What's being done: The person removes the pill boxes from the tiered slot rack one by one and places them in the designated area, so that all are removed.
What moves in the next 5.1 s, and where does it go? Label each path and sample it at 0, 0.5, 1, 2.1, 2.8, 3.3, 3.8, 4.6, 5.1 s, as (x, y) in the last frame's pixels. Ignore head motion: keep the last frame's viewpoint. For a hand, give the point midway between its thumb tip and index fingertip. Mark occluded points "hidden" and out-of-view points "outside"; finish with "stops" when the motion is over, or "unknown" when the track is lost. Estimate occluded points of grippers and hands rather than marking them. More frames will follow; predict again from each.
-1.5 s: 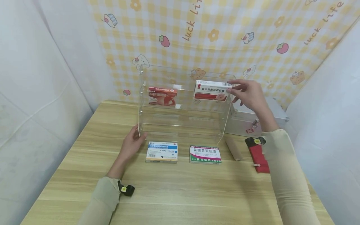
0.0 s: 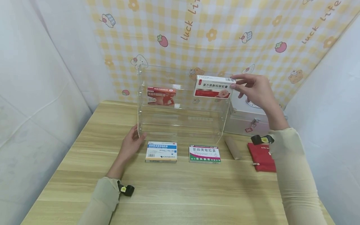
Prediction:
white and red pill box: (214, 88) (214, 89) (215, 91) (215, 99) (216, 105) (216, 110) (217, 115) (217, 124) (217, 131)
right hand: (231, 82) (231, 84) (233, 85) (233, 92) (232, 99) (232, 103) (232, 109) (233, 118) (233, 125)

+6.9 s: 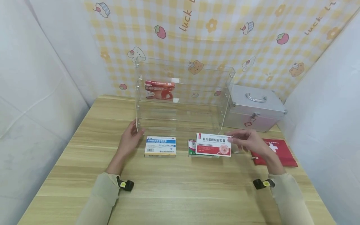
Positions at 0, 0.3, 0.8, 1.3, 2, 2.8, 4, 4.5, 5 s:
white and red pill box: (214, 145) (213, 150) (210, 158) (209, 162) (208, 166) (207, 168) stops
right hand: (228, 139) (226, 144) (223, 151) (221, 155) (221, 159) (219, 162) (223, 161) (223, 155) (216, 132)

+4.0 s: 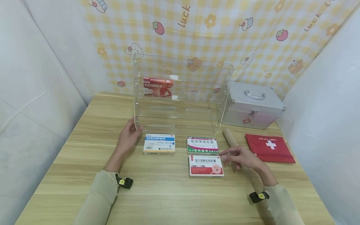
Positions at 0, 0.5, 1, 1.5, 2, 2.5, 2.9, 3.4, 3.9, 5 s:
right hand: (221, 158) (222, 152) (215, 130) (204, 110) (195, 100) (186, 92) (181, 87) (176, 85) (174, 82) (169, 82)

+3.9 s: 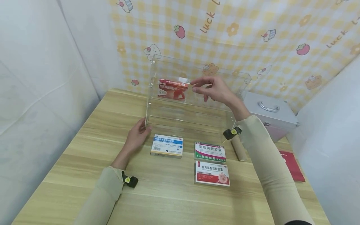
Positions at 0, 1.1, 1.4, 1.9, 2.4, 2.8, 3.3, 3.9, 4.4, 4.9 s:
right hand: (191, 86) (186, 85) stops

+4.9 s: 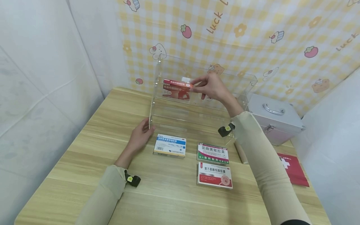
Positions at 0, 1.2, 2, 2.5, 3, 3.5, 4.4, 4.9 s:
red-orange pill box: (177, 90) (179, 82) (182, 77) (183, 76) (182, 80) (181, 85) (181, 96) (179, 105)
right hand: (188, 86) (192, 78) (196, 74) (198, 72) (198, 74) (197, 78) (198, 90) (196, 98)

